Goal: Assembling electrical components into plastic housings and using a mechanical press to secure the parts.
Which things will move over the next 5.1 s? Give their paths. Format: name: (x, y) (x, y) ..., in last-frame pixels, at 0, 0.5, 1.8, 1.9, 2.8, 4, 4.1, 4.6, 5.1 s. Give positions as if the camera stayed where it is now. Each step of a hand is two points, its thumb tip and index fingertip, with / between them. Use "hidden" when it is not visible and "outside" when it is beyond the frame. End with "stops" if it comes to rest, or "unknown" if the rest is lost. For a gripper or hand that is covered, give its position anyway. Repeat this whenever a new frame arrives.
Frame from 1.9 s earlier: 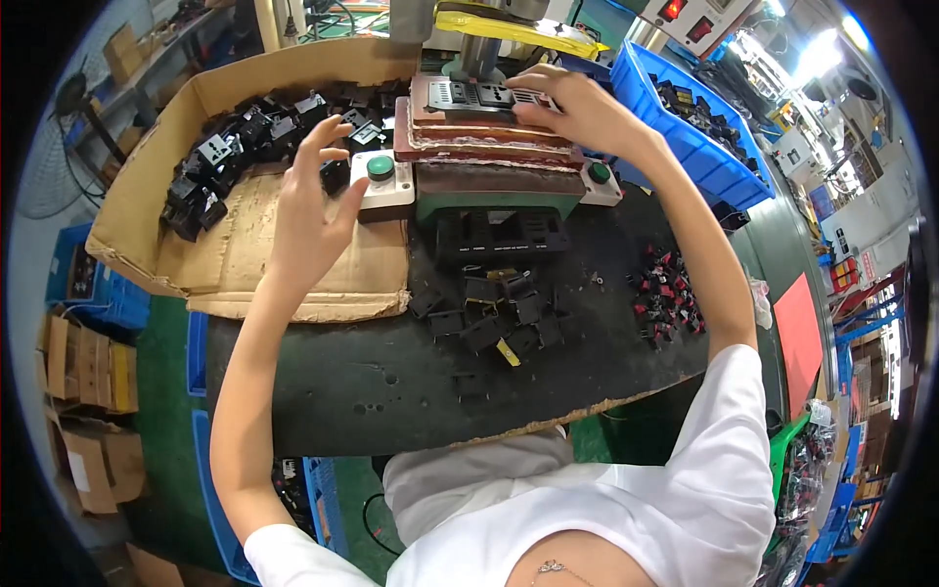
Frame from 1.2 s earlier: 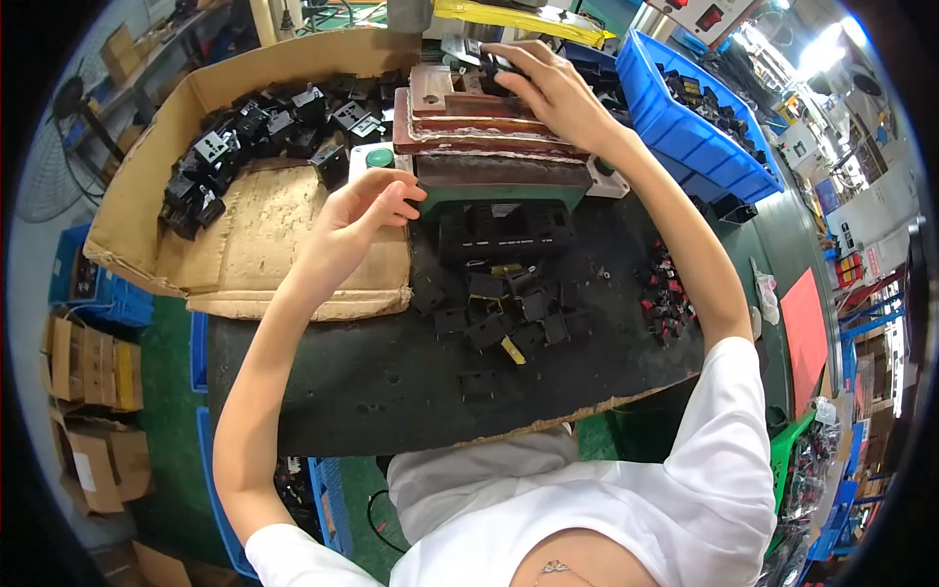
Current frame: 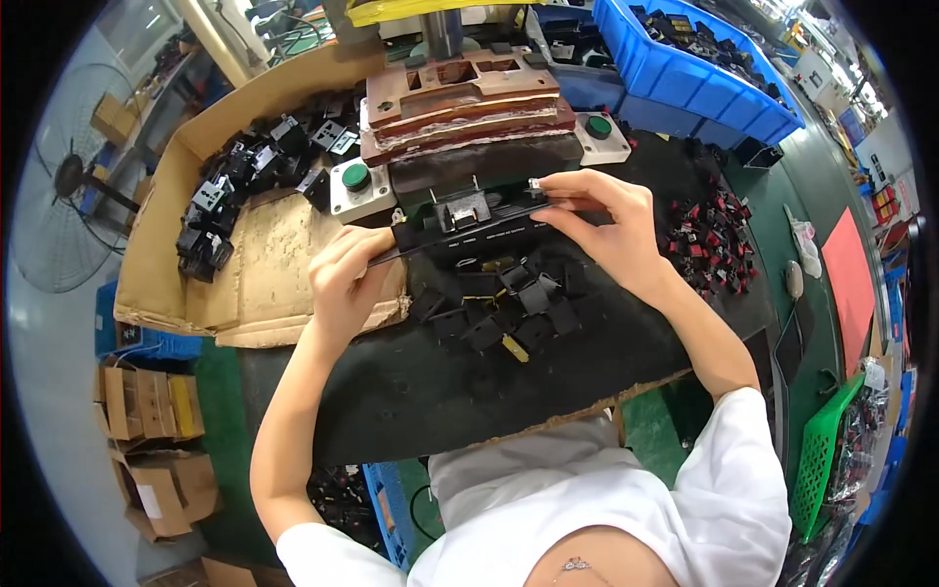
black faceplate with socket and red switch: (467, 225) (462, 224) (482, 236) (482, 236) (122, 507) hidden hidden hidden hidden
black slotted faceplate: (491, 238) (491, 238) (491, 238) (491, 238) (491, 238) (473, 194) (447, 142) (442, 78) (455, 79)
left hand: (389, 258)/(390, 238) (389, 257)/(388, 239) (422, 268)/(431, 274) (420, 268)/(428, 275) (153, 485)/(148, 479) (226, 248)/(215, 219) (224, 253)/(214, 218) (214, 268)/(225, 228) (193, 249)/(179, 226)
right hand: (539, 216)/(539, 180) (540, 217)/(537, 181) (554, 183)/(565, 218) (554, 182)/(566, 218) (562, 172)/(557, 212) (503, 179)/(495, 168) (494, 138)/(480, 120) (473, 83)/(466, 76) (561, 94)/(539, 77)

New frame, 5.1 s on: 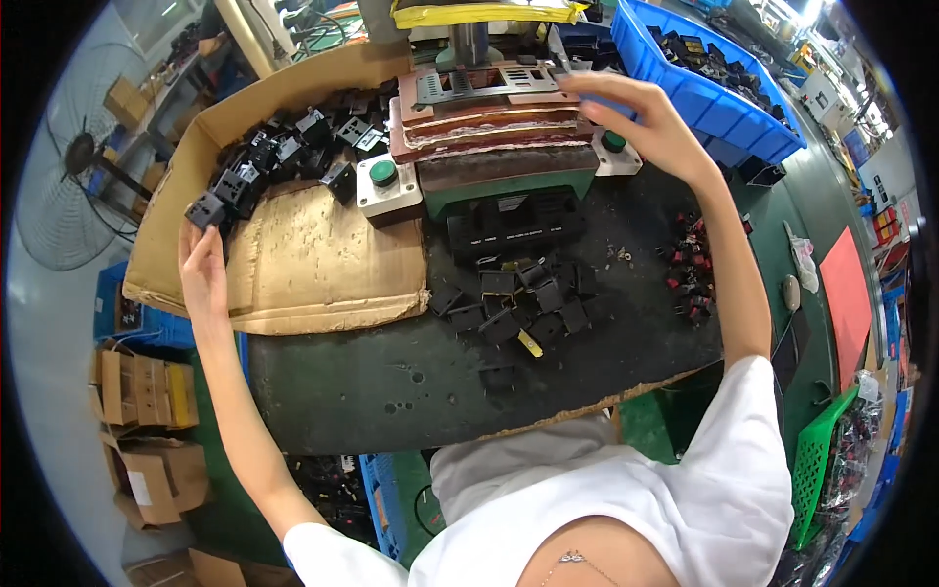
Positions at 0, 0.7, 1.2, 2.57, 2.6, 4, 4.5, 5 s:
black square power socket: (207, 213) (373, 104) (477, 70) (486, 76) stops
small black port module: hidden hidden hidden hidden hidden (483, 280) (445, 229) (438, 196)
left hand: (210, 230)/(197, 206) (367, 130)/(370, 84) (468, 71)/(465, 45) (443, 105)/(449, 76) (435, 113)/(441, 83) (493, 296)/(484, 257) (437, 263)/(446, 212) (435, 226)/(425, 186)
right hand: (587, 107)/(567, 90) (661, 138)/(647, 137) (639, 147)/(631, 147) (646, 172)/(632, 147) (647, 171)/(633, 148) (644, 167)/(647, 149) (638, 169)/(648, 157) (643, 172)/(636, 137)

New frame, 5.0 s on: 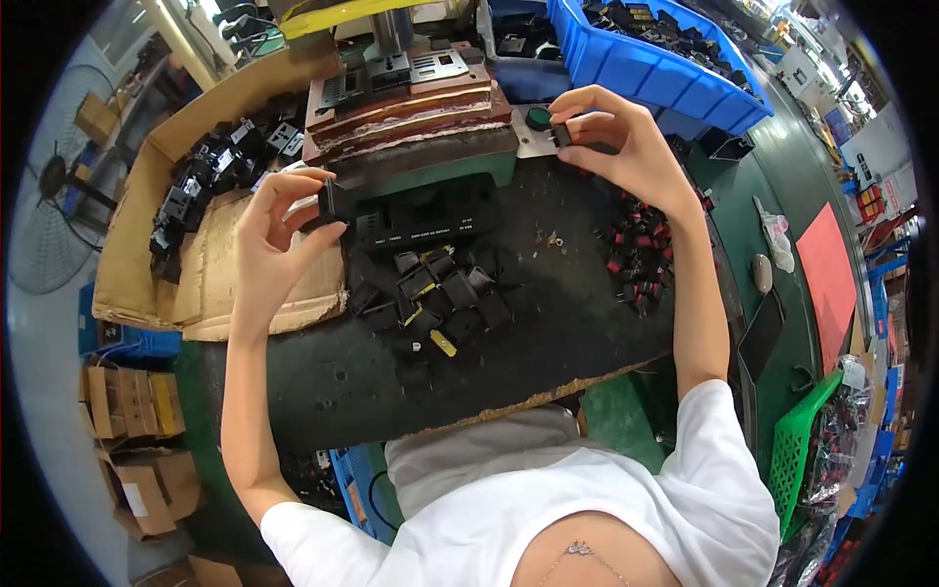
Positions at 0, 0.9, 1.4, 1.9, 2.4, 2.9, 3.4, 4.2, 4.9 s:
black slotted faceplate: (395, 78) (395, 78) (395, 78) (395, 78) (395, 78) (395, 78) (395, 78) (387, 66) (379, 210)
black square power socket: (389, 69) (389, 69) (389, 69) (389, 69) (389, 69) (389, 69) (389, 69) (384, 128) (383, 193)
small black port module: (333, 201) (365, 74) (351, 83) (353, 82) (353, 82) (353, 82) (353, 82) (339, 143) (329, 209)
red rocker switch: (562, 135) (468, 45) (456, 55) (455, 52) (453, 57) (453, 57) (453, 57) (465, 117) (478, 185)
left hand: (340, 229)/(324, 192) (357, 73)/(350, 68) (357, 78)/(349, 65) (324, 84)/(323, 66) (296, 180)/(293, 171) (305, 176)/(300, 168) (285, 198)/(282, 166) (329, 199)/(316, 176) (357, 235)/(349, 206)
right hand: (568, 150)/(556, 113) (475, 46)/(476, 36) (454, 49)/(456, 41) (457, 53)/(460, 44) (541, 110)/(567, 115) (546, 121)/(569, 128) (546, 122)/(561, 127) (393, 83)/(382, 50) (414, 210)/(395, 135)

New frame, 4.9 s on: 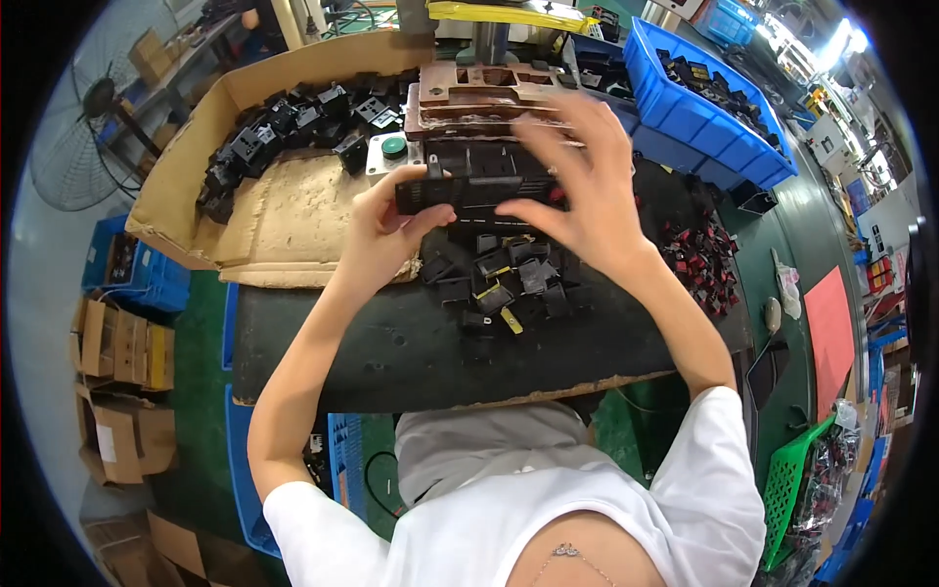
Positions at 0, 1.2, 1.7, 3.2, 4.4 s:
black slotted faceplate: (481, 188) (473, 191) (472, 194) (425, 265) (455, 195)
black square power socket: (480, 176) (465, 177) (464, 177) (441, 242) (457, 190)
small black port module: (434, 176) (410, 195) (408, 194) (400, 243) (412, 172)
red rocker switch: (556, 191) (530, 172) (533, 175) hidden (516, 221)
left hand: (445, 210)/(443, 181) (423, 211)/(422, 179) (422, 213)/(421, 177) (487, 267)/(492, 246) (487, 285)/(497, 272)
right hand: (513, 195)/(525, 125) (540, 190)/(546, 170) (543, 190)/(551, 172) (506, 255)/(526, 242) (531, 199)/(515, 197)

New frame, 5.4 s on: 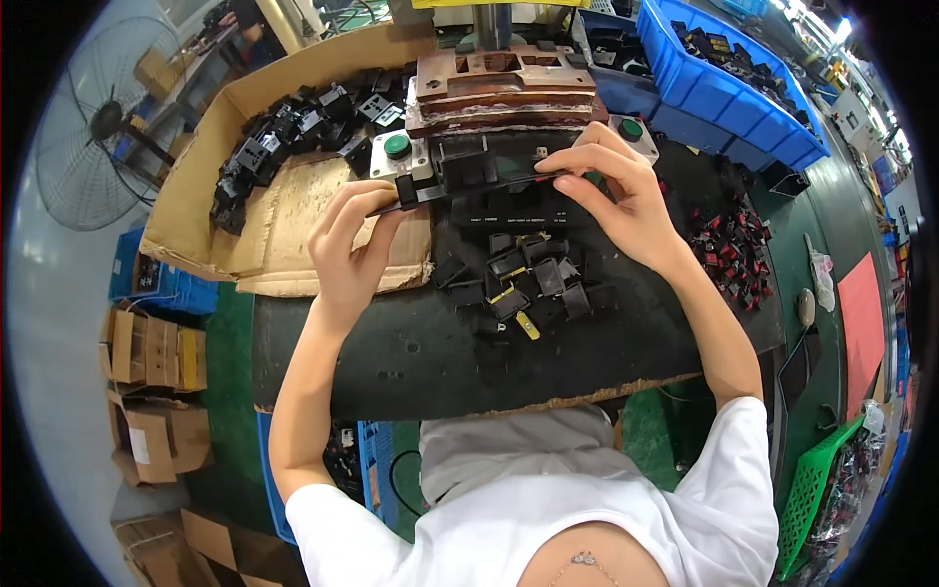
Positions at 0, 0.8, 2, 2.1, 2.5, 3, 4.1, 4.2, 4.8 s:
black slotted faceplate: (467, 189) (483, 208) (409, 213) (340, 215) (200, 467) hidden hidden hidden hidden
black square power socket: (467, 172) (485, 204) (405, 210) (330, 210) hidden hidden hidden hidden hidden
small black port module: (406, 191) (425, 206) (342, 213) (268, 230) hidden hidden hidden hidden hidden
red rocker switch: (543, 161) (560, 196) (493, 209) (427, 182) hidden hidden hidden hidden hidden
black slotted faceplate: (511, 210) (511, 210) (511, 210) (511, 210) (512, 206) (509, 203) (506, 55) (499, 52) (499, 72)
black square power socket: hidden hidden hidden hidden hidden hidden (288, 156) (290, 158) (309, 177)
left hand: (398, 209)/(390, 196) (363, 180)/(410, 215) (424, 235)/(436, 241) (370, 241)/(378, 232) (113, 326)/(124, 277) (242, 178)/(264, 142) (293, 169)/(287, 150) (295, 171)/(289, 152) (317, 195)/(300, 162)
right hand: (557, 183)/(544, 168) (553, 179)/(536, 183) (539, 187)/(515, 187) (538, 193)/(526, 192) (546, 218)/(546, 193) (536, 221)/(534, 202) (543, 69)/(529, 49) (532, 66)/(515, 46) (616, 135)/(610, 120)

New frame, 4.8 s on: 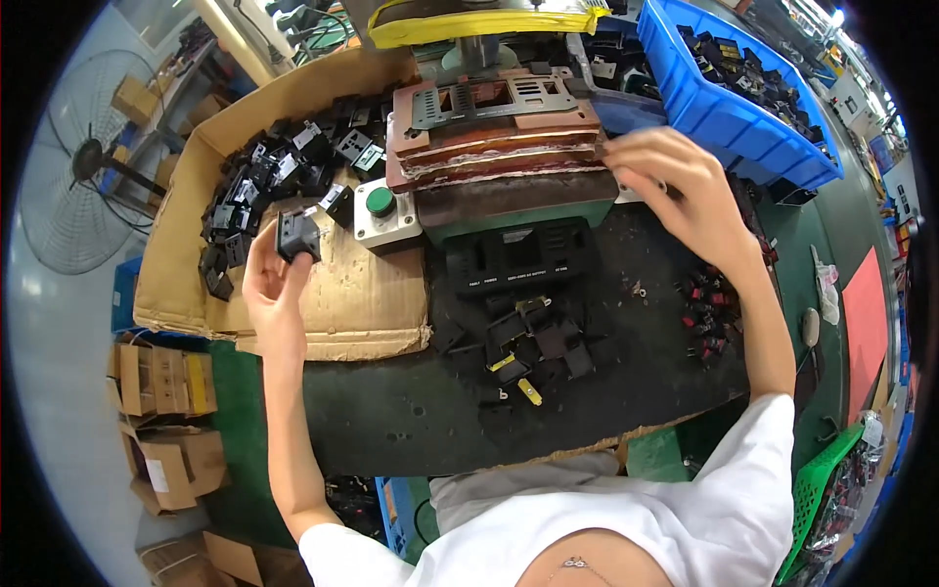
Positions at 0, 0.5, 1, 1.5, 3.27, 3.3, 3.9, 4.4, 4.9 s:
black square power socket: (298, 236) (391, 192) (490, 92) (479, 90) (494, 92) stops
small black port module: hidden hidden hidden hidden (510, 290) (510, 283) (413, 120) (433, 103) (440, 106)
red rocker switch: hidden hidden hidden hidden (692, 204) (691, 204) (570, 102) (554, 91) (553, 89)
left hand: (309, 255)/(287, 218) (395, 220)/(372, 152) (475, 107)/(482, 74) (457, 105)/(470, 74) (512, 300)/(523, 270) (512, 293)/(522, 259) (412, 106)/(414, 102) (444, 74)/(429, 83) (449, 80)/(436, 88)
right hand: (627, 177)/(620, 159) (699, 201)/(699, 200) (708, 207)/(707, 205) (695, 217)/(693, 201) (710, 209)/(669, 178) (708, 209)/(666, 177) (578, 124)/(562, 92) (558, 95)/(564, 79) (558, 91)/(552, 75)

